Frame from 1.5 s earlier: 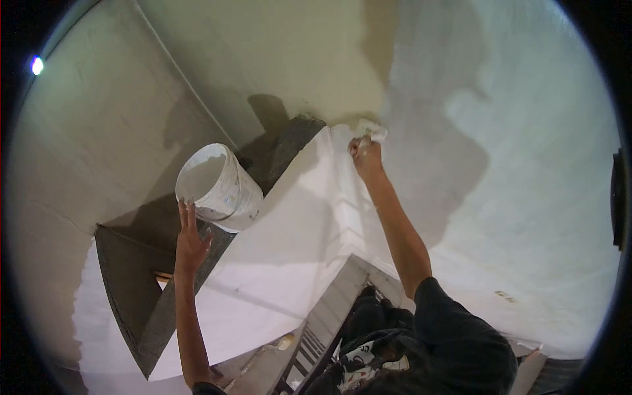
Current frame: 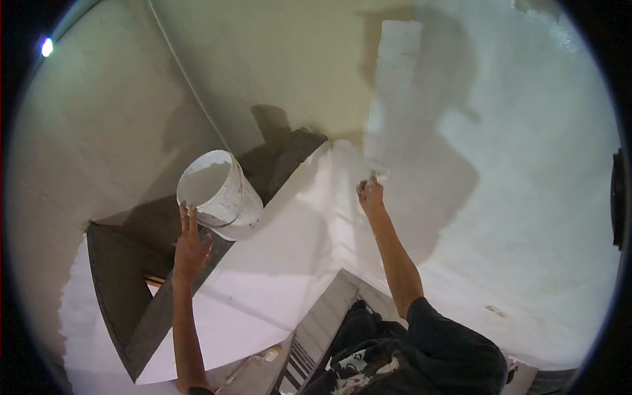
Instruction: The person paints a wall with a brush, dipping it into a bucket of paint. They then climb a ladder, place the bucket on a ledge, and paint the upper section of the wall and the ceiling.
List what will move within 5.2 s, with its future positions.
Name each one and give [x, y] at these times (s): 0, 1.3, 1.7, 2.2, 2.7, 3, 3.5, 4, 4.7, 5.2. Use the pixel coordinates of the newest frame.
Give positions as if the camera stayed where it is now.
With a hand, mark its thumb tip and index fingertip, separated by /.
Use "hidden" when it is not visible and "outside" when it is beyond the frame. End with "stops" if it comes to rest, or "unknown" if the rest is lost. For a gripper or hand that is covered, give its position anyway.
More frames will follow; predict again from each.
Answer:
wide paintbrush coated in white paint: [375, 171] [361, 187] [357, 61] [375, 99] [354, 159] [359, 73] [373, 105] [355, 176] [363, 47] [352, 188]
right hand: [375, 171]/[368, 182] [359, 189]/[356, 200] [354, 65]/[344, 75] [368, 123]/[360, 138] [360, 160]/[352, 167] [362, 67]/[351, 75] [367, 127]/[362, 143] [354, 174]/[348, 182] [356, 65]/[344, 78] [353, 193]/[349, 205]

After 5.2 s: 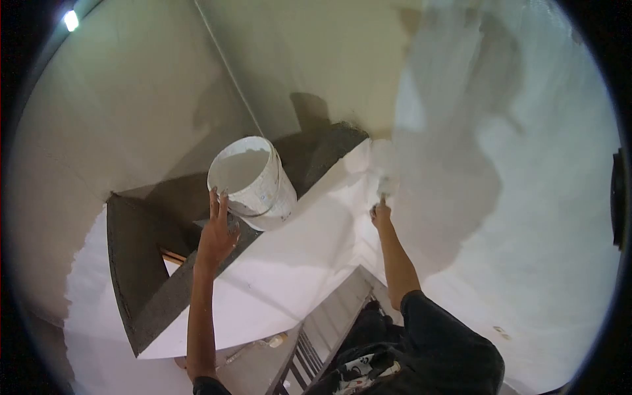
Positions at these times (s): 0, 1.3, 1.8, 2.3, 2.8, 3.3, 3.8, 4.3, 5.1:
wide paintbrush coated in white paint: [385, 189] [420, 199] [413, 201] [425, 87] [384, 184] [387, 136] [406, 1] [456, 99] [479, 102]
right hand: [386, 193]/[380, 205] [413, 212]/[406, 225] [411, 205]/[403, 212] [412, 107]/[399, 124] [379, 194]/[374, 204] [388, 138]/[376, 147] [402, 10]/[389, 29] [447, 121]/[439, 146] [471, 96]/[458, 110]

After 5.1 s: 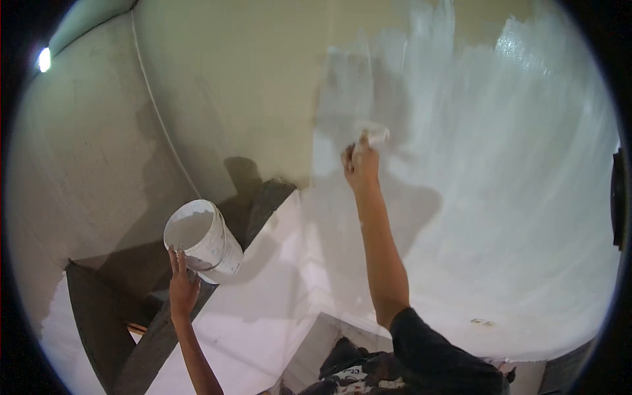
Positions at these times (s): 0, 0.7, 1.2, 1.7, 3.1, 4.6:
wide paintbrush coated in white paint: [372, 136] [393, 92] [370, 228] [385, 213] [349, 204] outside
right hand: [366, 134]/[356, 148] [395, 114]/[387, 135] [368, 240]/[364, 254] [383, 208]/[377, 222] [351, 229]/[351, 222] outside

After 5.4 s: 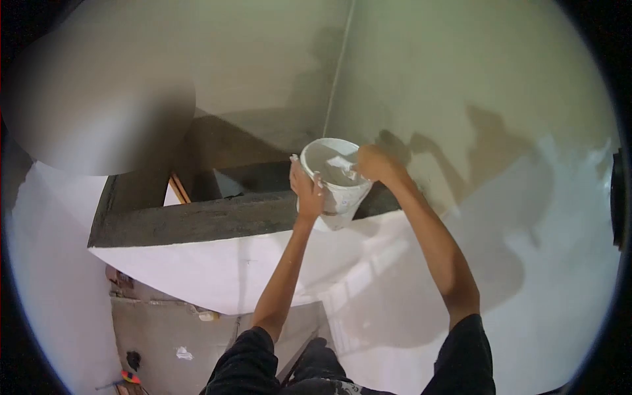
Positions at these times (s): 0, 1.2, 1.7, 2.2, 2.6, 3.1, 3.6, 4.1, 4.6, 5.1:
wide paintbrush coated in white paint: [343, 164] [368, 170] [365, 167] [420, 210] [446, 279] [441, 285] [504, 255] [590, 129] [531, 199] [467, 245]
right hand: [356, 168]/[366, 167] [382, 201]/[381, 203] [372, 199]/[373, 205] [426, 239]/[417, 250] [441, 288]/[435, 297] [436, 294]/[430, 300] [506, 252]/[500, 256] [592, 130]/[594, 130] [599, 116]/[601, 119] [447, 263]/[447, 263]

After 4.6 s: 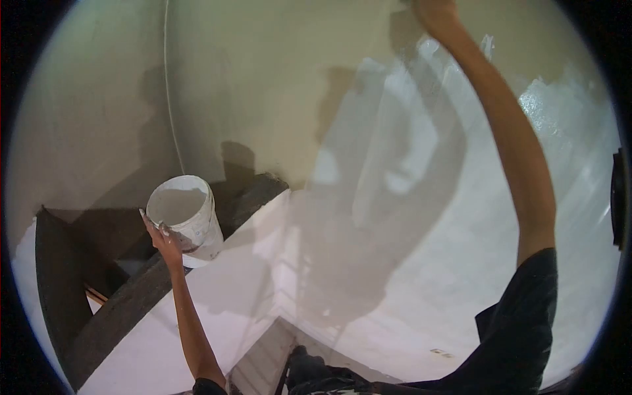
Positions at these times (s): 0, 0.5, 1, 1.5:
wide paintbrush coated in white paint: [375, 125] [342, 201] [376, 181] hidden
right hand: [419, 3]/[425, 5] [332, 227]/[332, 227] [366, 199]/[366, 196] outside

